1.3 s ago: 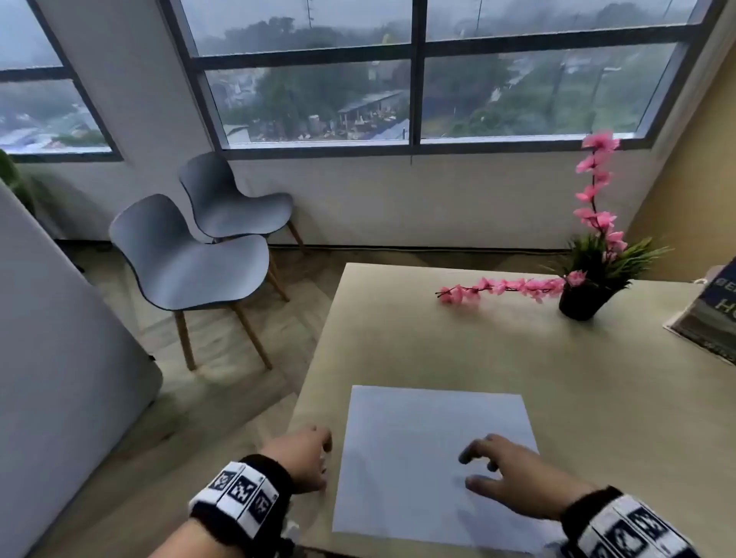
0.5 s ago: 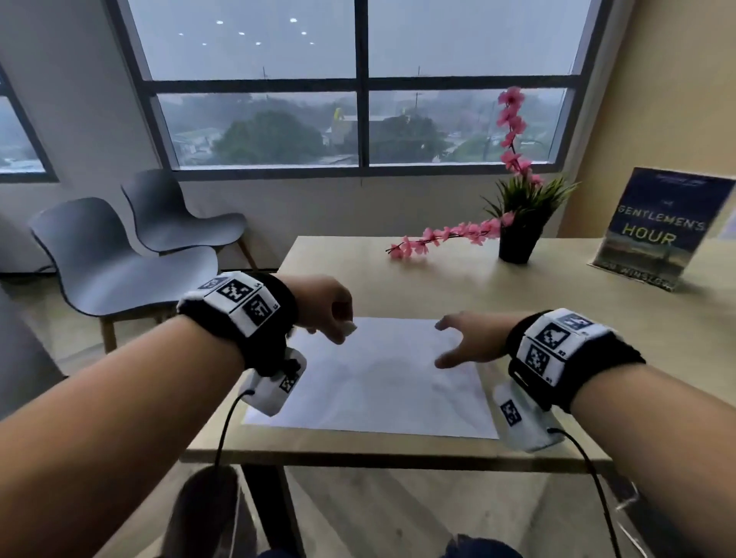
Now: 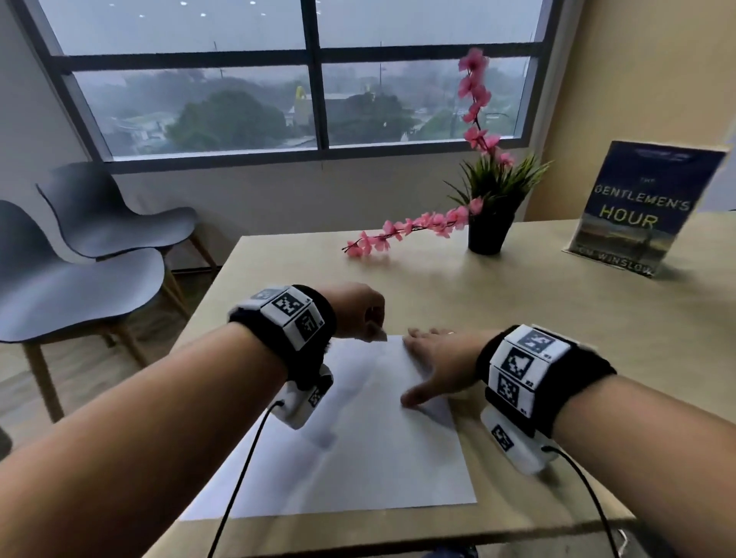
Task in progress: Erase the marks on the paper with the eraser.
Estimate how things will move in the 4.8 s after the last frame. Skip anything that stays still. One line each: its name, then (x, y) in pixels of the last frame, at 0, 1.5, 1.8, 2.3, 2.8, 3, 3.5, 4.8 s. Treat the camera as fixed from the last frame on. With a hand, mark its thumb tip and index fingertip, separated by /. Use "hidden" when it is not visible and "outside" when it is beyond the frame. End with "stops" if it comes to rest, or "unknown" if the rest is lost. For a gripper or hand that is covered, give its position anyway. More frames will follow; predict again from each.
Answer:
white sheet of paper: (343, 416) (340, 417) (337, 416) (339, 407) (345, 412) (346, 409) (341, 408) (334, 400)
small white eraser: (379, 336) (390, 353) (384, 353) (379, 348) (396, 358) (400, 346) (396, 356) (377, 368)
left hand: (383, 336)/(374, 325) (396, 345)/(388, 339) (390, 348)/(379, 344) (387, 345)/(374, 337) (402, 352)/(389, 345) (407, 343)/(394, 337) (403, 351)/(389, 345) (383, 364)/(369, 361)

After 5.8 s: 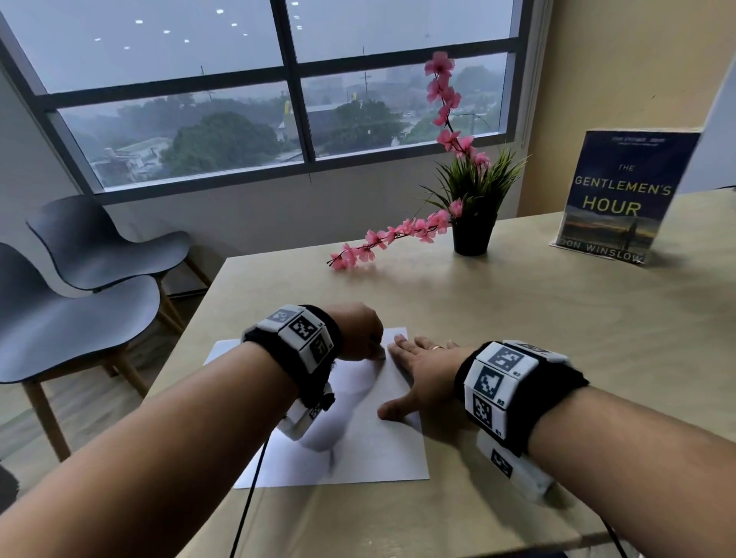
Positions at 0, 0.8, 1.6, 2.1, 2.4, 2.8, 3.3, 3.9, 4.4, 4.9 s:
white sheet of paper: (333, 403) (325, 402) (319, 398) (325, 399) (333, 400) (322, 399) (317, 399) (311, 397) (314, 390) (324, 397)
small white eraser: (378, 354) (365, 373) (359, 370) (375, 381) (388, 382) (371, 384) (359, 383) (349, 387) (356, 375) (375, 388)
left hand: (388, 350)/(373, 346) (371, 365)/(361, 364) (366, 364)/(350, 365) (382, 372)/(367, 372) (394, 373)/(377, 371) (378, 375)/(361, 375) (366, 376)/(349, 378) (354, 382)/(336, 383) (361, 368)/(343, 371) (383, 379)/(367, 378)

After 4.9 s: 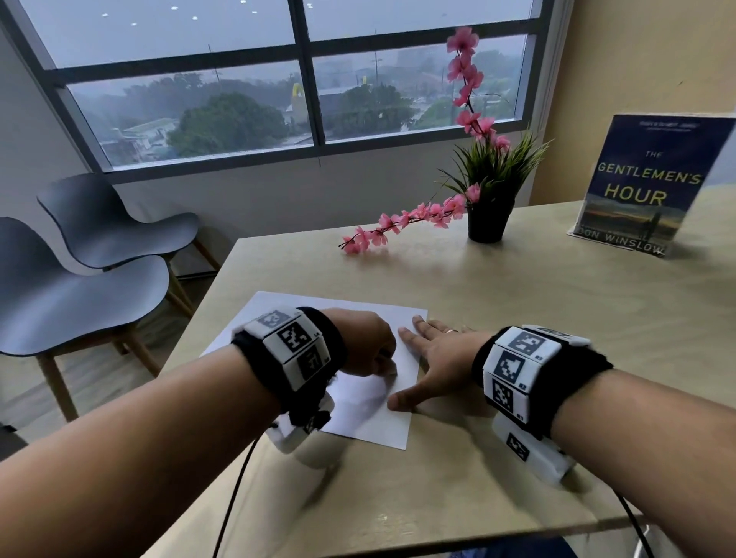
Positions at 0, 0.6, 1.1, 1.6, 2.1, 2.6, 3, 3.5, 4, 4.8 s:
white sheet of paper: (337, 377) (327, 385) (321, 375) (322, 392) (324, 386) (325, 385) (324, 393) (326, 396) (327, 321) (315, 337)
small white eraser: (389, 370) (376, 377) (355, 363) (358, 385) (368, 378) (368, 378) (364, 384) (351, 391) (352, 381) (362, 358)
left hand: (397, 361)/(381, 360) (382, 368)/(365, 370) (362, 359)/(342, 360) (363, 378)/(345, 380) (376, 374)/(358, 376) (379, 375)/(355, 376) (373, 380)/(353, 382) (360, 387)/(341, 387) (358, 377)/(342, 377) (372, 351)/(359, 345)
right hand: (390, 402)/(400, 323) (390, 404)/(402, 323) (389, 403)/(402, 324) (389, 402)/(402, 323) (388, 402)/(402, 323) (388, 403)/(402, 323) (388, 402)/(403, 323) (388, 402)/(403, 323) (388, 383)/(399, 299) (389, 378)/(388, 330)

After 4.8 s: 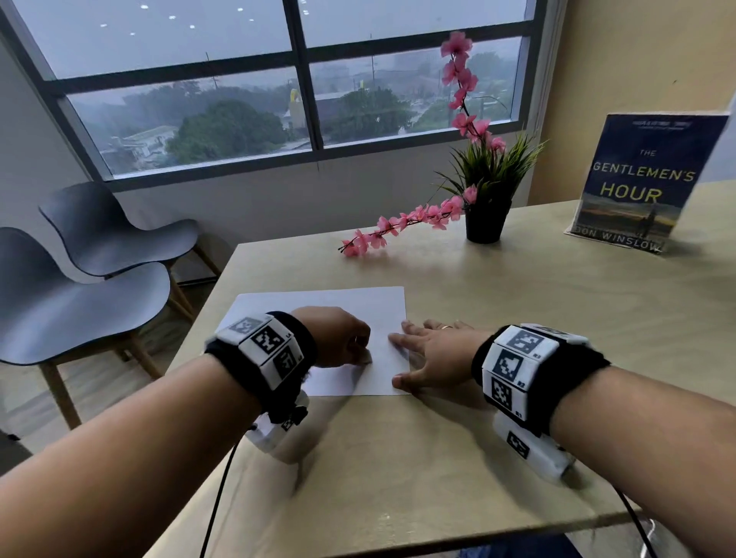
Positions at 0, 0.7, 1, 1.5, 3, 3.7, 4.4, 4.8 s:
white sheet of paper: (316, 339) (315, 340) (315, 341) (314, 341) (314, 341) (311, 341) (334, 429) (337, 437)
small white eraser: (363, 359) (382, 367) (381, 369) (368, 368) (379, 369) (385, 364) (326, 365) (341, 358)
left hand: (373, 352)/(360, 347) (390, 360)/(382, 353) (391, 362)/(381, 357) (377, 367)/(362, 363) (389, 367)/(376, 366) (394, 361)/(380, 358) (331, 369)/(319, 366) (345, 358)/(334, 352)
right hand: (390, 379)/(388, 331) (395, 383)/(389, 333) (394, 384)/(389, 332) (393, 384)/(388, 332) (392, 389)/(389, 331) (393, 390)/(390, 332) (447, 415)/(435, 386) (384, 394)/(390, 336)

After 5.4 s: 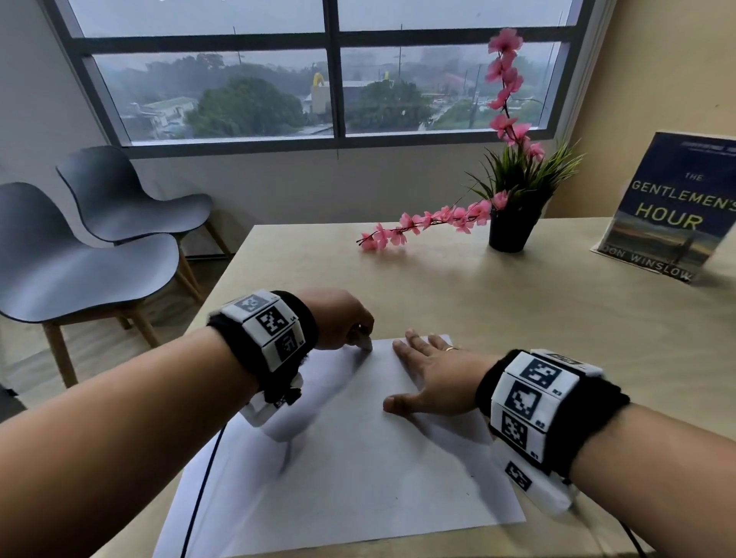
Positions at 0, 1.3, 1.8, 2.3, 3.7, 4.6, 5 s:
small white eraser: (363, 342) (357, 348) (353, 355) (365, 356) (347, 358) (369, 364) (371, 373)
left hand: (353, 330)/(366, 334) (356, 337)/(353, 340) (352, 345)/(345, 348) (369, 347)/(357, 350) (346, 352)/(338, 356) (374, 355)/(361, 357) (376, 363)/(361, 364)

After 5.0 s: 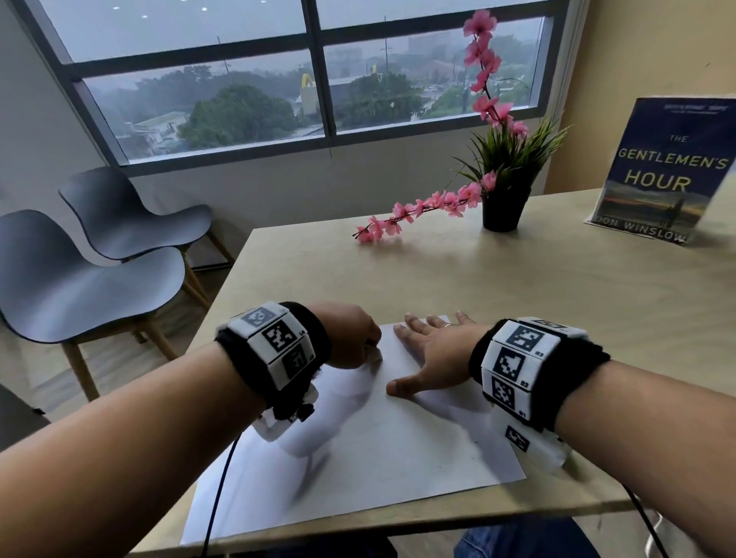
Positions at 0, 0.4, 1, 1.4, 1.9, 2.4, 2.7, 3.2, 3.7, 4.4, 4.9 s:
white sheet of paper: (348, 405) (349, 405) (347, 405) (347, 404) (351, 375) (350, 375) (352, 373) (355, 374) (351, 373) (347, 374) (348, 381)
small white eraser: (374, 357) (366, 372) (357, 378) (352, 378) (353, 340) (359, 354) (365, 356) (373, 342) (367, 357) (349, 361) (366, 369)
left hand: (377, 347)/(363, 350) (369, 363)/(354, 366) (357, 367)/(344, 371) (346, 370)/(342, 373) (360, 335)/(340, 334) (361, 347)/(344, 347) (367, 346)/(350, 350) (381, 333)/(363, 335) (369, 347)/(353, 348) (351, 354)/(338, 358) (367, 358)/(354, 363)

